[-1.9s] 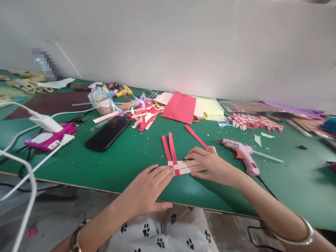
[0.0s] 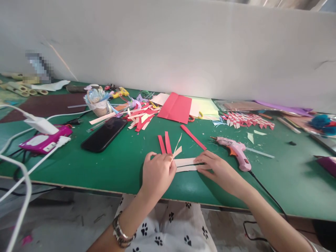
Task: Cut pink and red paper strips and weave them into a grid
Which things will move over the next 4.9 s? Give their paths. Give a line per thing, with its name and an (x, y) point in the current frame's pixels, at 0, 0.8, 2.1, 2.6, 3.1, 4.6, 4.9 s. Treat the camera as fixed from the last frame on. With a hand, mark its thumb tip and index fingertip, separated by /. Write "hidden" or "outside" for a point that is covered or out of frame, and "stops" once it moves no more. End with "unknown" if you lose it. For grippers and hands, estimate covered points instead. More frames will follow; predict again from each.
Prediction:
folded red paper strip: (193, 137) (193, 137) (195, 140) (188, 135) (184, 158) (191, 149) (193, 151)
left hand: (171, 159)/(174, 161) (173, 161)/(179, 161) (175, 162)/(174, 169) (176, 162)/(174, 168) (177, 161)/(175, 168) (185, 163)/(173, 169) (186, 164)/(178, 170)
right hand: (201, 168)/(195, 165) (184, 153)/(178, 145) (193, 133)/(190, 133) (193, 139)/(192, 138) (192, 163)/(189, 165) (194, 169)/(190, 169) (195, 169)/(191, 169)

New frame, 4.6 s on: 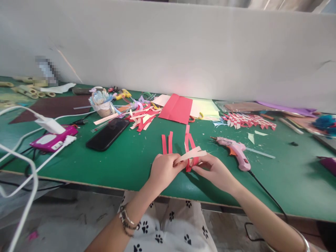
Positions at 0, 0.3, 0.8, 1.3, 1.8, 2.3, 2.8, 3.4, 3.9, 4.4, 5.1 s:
folded red paper strip: (190, 148) (192, 150) (194, 161) (194, 163) (194, 164) (195, 166) (197, 168) (195, 164) (194, 167) (193, 168) (193, 159)
left hand: (184, 162)/(173, 168) (186, 162)/(177, 169) (188, 165)/(177, 169) (188, 165)/(179, 167) (185, 159)/(180, 167) (179, 159)/(180, 163) (176, 156)/(176, 158) (176, 158)/(176, 161) (175, 159)/(174, 161) (175, 160)/(174, 162) (173, 155)/(171, 160)
right hand: (193, 167)/(189, 168) (194, 167)/(190, 167) (197, 165)/(195, 167) (196, 170)/(194, 174) (197, 172)/(196, 174) (198, 173)/(197, 176) (199, 177)/(194, 176) (196, 174)/(188, 174) (196, 174)/(189, 176) (195, 175)/(188, 175) (194, 174)/(183, 166)

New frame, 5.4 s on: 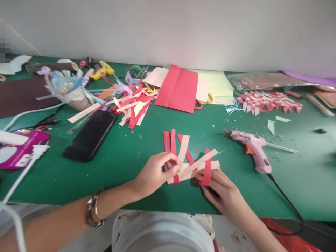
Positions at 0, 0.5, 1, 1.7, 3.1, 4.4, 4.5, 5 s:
folded red paper strip: (206, 176) (201, 173) (204, 171) (201, 170) (190, 161) (195, 166) (196, 168) (193, 171)
left hand: (178, 167)/(176, 172) (177, 165)/(176, 168) (175, 169)/(177, 170) (180, 177)/(171, 177) (184, 174)/(174, 183) (181, 171)/(173, 180) (180, 170)/(173, 179) (181, 168)/(176, 177)
right hand: (204, 186)/(193, 181) (202, 183)/(196, 183) (201, 182)/(196, 182) (200, 179)/(194, 179) (187, 160)/(190, 160) (199, 166)/(203, 168) (201, 169)/(202, 168) (206, 175)/(207, 174)

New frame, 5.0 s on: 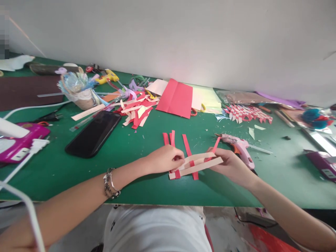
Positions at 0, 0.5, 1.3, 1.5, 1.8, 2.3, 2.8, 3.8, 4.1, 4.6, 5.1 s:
folded red paper strip: (193, 163) (196, 167) (204, 179) (205, 173) (194, 161) (193, 159) (192, 162) (191, 160) (191, 161) (192, 159) (190, 157)
left hand: (183, 161)/(178, 169) (181, 162)/(179, 170) (188, 166)/(192, 164) (186, 166)/(190, 166) (185, 165)/(190, 169) (182, 166)/(178, 164) (183, 161)/(185, 163) (179, 165)/(181, 158) (186, 171)/(183, 162) (180, 165)/(187, 163) (179, 166)/(183, 161)
right hand: (205, 164)/(205, 165) (207, 168)/(206, 170) (208, 177)/(205, 178) (205, 170)/(202, 171) (197, 160)/(196, 162) (193, 165)/(194, 167) (193, 165)/(190, 167) stops

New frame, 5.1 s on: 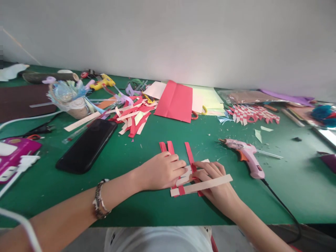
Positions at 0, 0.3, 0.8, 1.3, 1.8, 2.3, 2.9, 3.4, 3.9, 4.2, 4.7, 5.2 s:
woven pink and red paper strips: (184, 179) (184, 178) (184, 180) (184, 177) (183, 175) stops
left hand: (181, 179)/(186, 172) (183, 179)/(188, 176) (188, 182)/(186, 172) (187, 168)/(185, 168) (186, 168)/(192, 164) (186, 167)/(188, 165) (184, 168)/(180, 170) (186, 169)/(197, 162) (185, 160)/(190, 147) (182, 162)/(192, 151) (182, 162)/(191, 153) (182, 160)/(183, 160)
right hand: (197, 177)/(193, 179) (197, 177)/(193, 178) (196, 178)/(193, 180) (195, 178)/(194, 179) (195, 177)/(193, 177) (196, 176)/(193, 177) (196, 177)/(195, 178) (198, 176)/(195, 178) (196, 176)/(192, 177) (197, 173)/(199, 180) (200, 169)/(201, 158) (200, 171)/(195, 166)

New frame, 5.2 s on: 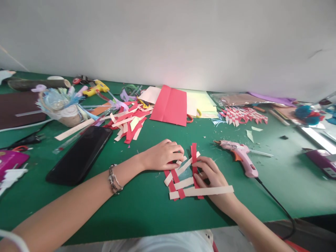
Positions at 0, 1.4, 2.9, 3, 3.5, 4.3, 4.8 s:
left hand: (180, 164)/(180, 164) (180, 165)/(179, 166) (183, 169)/(185, 160) (183, 168)/(188, 159) (184, 169)/(185, 163) (185, 170)/(191, 157) (191, 201)/(196, 171)
right hand: (198, 174)/(192, 169) (197, 174)/(189, 167) (197, 174)/(189, 167) (197, 174)/(189, 166) (199, 170)/(190, 156) (219, 174)/(208, 162) (200, 180)/(191, 160)

